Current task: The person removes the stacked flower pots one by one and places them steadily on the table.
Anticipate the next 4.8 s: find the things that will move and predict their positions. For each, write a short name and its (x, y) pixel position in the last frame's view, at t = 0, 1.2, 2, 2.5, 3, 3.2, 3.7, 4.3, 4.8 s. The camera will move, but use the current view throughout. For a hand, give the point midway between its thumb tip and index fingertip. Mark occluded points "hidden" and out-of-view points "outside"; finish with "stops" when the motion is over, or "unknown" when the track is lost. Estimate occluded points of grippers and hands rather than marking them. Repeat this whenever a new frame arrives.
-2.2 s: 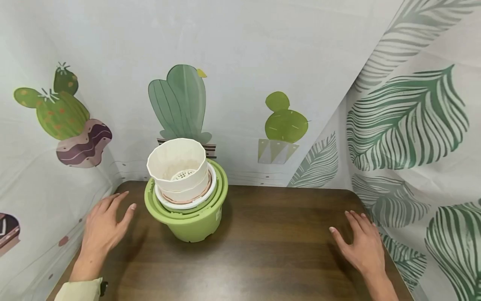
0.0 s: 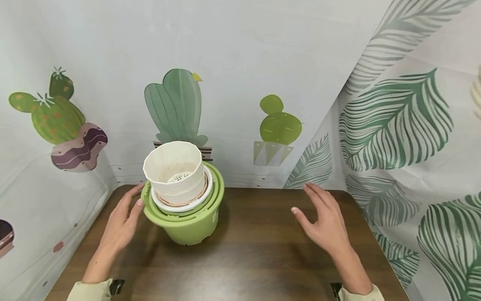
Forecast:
right hand: (300, 198) (268, 188) (241, 185) (226, 182) (210, 181) (205, 180) (193, 180) (180, 185) (182, 188)

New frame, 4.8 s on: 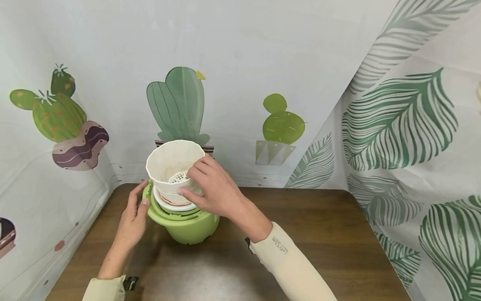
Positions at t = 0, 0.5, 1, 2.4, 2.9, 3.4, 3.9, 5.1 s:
white faceted plastic flower pot: (176, 166) (176, 165) (176, 163) (179, 155) (187, 150) (201, 148) (220, 153) (256, 168)
right hand: (185, 187) (184, 186) (184, 184) (188, 179) (196, 178) (206, 181) (224, 187) (255, 197)

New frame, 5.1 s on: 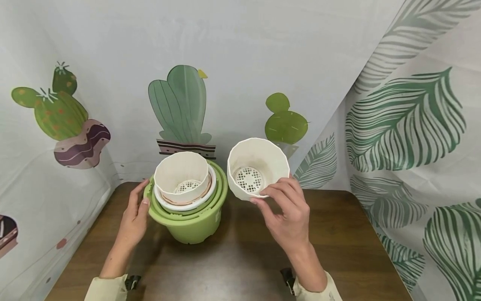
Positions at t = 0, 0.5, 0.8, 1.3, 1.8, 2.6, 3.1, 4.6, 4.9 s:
white faceted plastic flower pot: (258, 169) (262, 176) (262, 179) (261, 185) (259, 190) (257, 197) stops
right hand: (257, 198) (260, 202) (261, 204) (260, 206) (259, 209) (257, 212) (257, 212) (246, 197) (241, 194)

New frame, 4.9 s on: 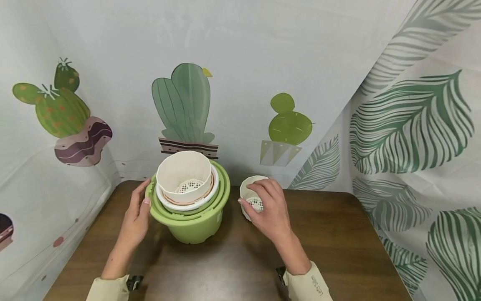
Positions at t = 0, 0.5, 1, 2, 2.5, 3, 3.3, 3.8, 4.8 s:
right hand: (244, 194) (233, 192) (215, 191) (189, 192) (191, 197) stops

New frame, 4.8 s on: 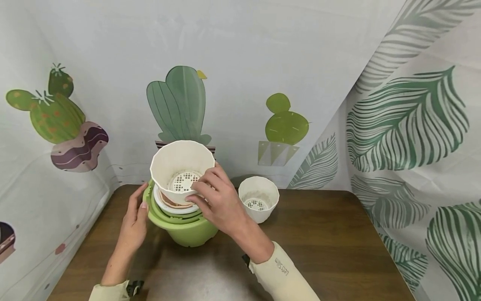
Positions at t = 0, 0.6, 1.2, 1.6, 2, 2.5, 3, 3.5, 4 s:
white faceted plastic flower pot: (183, 171) (186, 169) (200, 166) (213, 166) (226, 166) (239, 169) (253, 169) (268, 169) (285, 170)
right hand: (190, 197) (193, 197) (205, 196) (216, 196) (227, 194) (238, 195) (250, 194) (264, 194) (281, 195)

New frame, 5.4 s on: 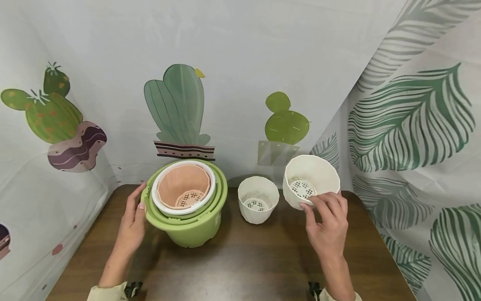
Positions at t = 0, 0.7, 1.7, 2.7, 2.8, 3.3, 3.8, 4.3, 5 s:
white faceted plastic flower pot: (310, 182) (310, 186) (304, 194) (301, 198) stops
right hand: (307, 203) (306, 204) (300, 207) (298, 209) (298, 209) (299, 209) (298, 208) (298, 207) (292, 206)

